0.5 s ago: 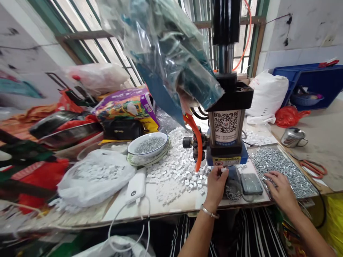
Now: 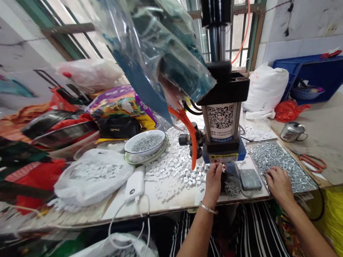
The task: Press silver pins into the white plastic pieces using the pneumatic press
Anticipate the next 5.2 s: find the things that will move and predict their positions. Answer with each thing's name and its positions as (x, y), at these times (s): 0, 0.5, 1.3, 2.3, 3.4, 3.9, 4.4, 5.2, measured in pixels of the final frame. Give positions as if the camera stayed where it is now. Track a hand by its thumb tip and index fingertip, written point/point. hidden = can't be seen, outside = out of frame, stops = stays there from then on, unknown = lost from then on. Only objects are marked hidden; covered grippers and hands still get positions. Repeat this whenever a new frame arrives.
small white plastic piece: hidden hidden hidden hidden hidden (203, 184) (219, 191) (220, 184)
left hand: (221, 164)/(225, 168) (221, 174)/(218, 174) (228, 192)/(232, 188) (231, 191)/(229, 193) (202, 188)/(203, 184) (205, 184)/(206, 182) (218, 191)/(217, 187) (223, 188)/(223, 188)
right hand: (267, 174)/(266, 174) (268, 174)/(267, 174) (269, 174)/(268, 176) (239, 192)/(235, 194) (241, 188)/(238, 190) (233, 188)/(230, 189) (224, 187)/(223, 190) (226, 191)/(217, 186)

